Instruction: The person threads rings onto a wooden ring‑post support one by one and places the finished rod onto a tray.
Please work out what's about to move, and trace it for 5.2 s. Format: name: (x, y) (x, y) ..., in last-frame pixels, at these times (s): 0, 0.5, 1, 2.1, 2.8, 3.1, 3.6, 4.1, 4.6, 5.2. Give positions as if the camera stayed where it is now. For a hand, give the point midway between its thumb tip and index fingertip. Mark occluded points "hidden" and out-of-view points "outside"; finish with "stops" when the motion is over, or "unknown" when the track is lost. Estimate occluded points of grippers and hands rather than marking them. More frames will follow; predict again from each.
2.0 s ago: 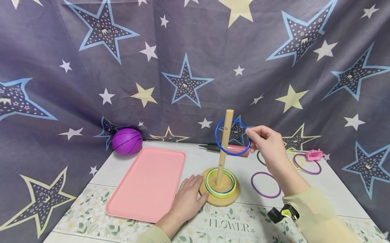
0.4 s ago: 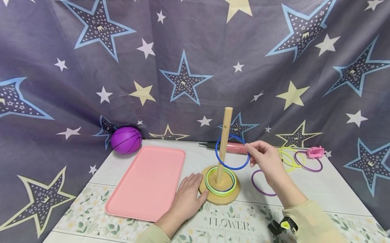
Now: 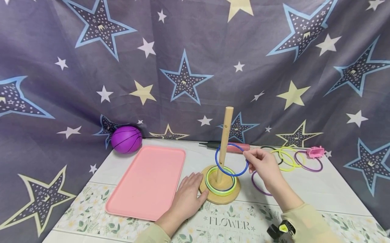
blue plastic ring: (232, 160) (232, 166) (232, 168) (223, 176) stops
right hand: (239, 154) (238, 160) (239, 161) (230, 169) (229, 171) (229, 171) (228, 172) (240, 167) (265, 168) (278, 175)

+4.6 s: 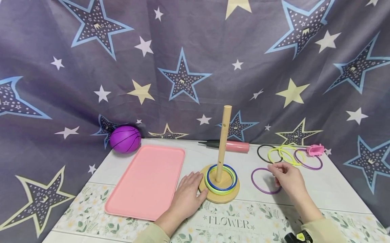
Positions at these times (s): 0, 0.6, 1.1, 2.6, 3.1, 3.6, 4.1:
right hand: (264, 167) (277, 174) (276, 174) (273, 177) (274, 178) (274, 175) (273, 167)

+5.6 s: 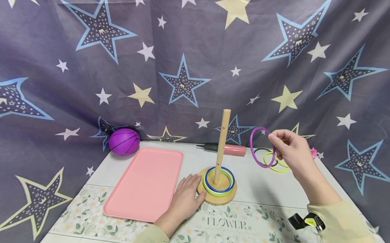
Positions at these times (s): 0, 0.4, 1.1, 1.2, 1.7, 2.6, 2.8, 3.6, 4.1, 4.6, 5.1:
purple plastic ring: (263, 147) (258, 138) (246, 129) (244, 127) (235, 124) (226, 133) (224, 139) (223, 156) (221, 165) (220, 172) (221, 176)
right hand: (265, 139) (260, 129) (249, 118) (247, 117) (240, 114) (233, 126) (232, 132) (229, 147) (227, 157) (227, 163) (227, 167)

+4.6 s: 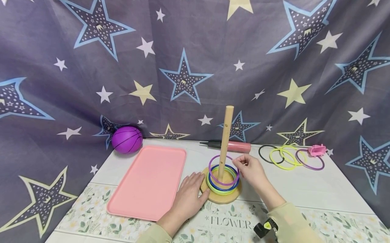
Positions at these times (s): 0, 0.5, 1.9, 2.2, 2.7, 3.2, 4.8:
right hand: (231, 161) (231, 165) (232, 166) (238, 164) (252, 158) (269, 158) (290, 162)

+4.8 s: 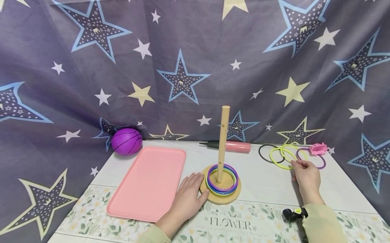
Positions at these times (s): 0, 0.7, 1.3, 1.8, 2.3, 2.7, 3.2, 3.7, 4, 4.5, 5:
yellow plastic ring: (293, 155) (292, 155) (289, 157) (284, 159) (281, 166) (280, 166) (281, 165) (278, 160) (275, 155) (272, 149) (267, 146)
right hand: (290, 161) (288, 163) (287, 162) (291, 163) (290, 166) (290, 164) (289, 163) (285, 159) (282, 154) (278, 146) (274, 142)

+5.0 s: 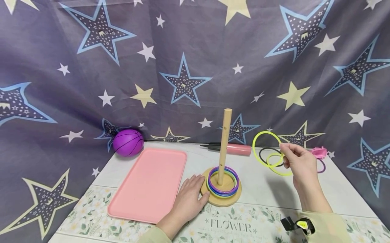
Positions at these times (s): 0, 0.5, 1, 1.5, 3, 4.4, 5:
yellow plastic ring: (268, 148) (263, 142) (254, 133) (244, 127) (230, 134) (227, 166) (226, 170)
right hand: (275, 144) (269, 136) (261, 127) (252, 119) (238, 126) (234, 158) (233, 161)

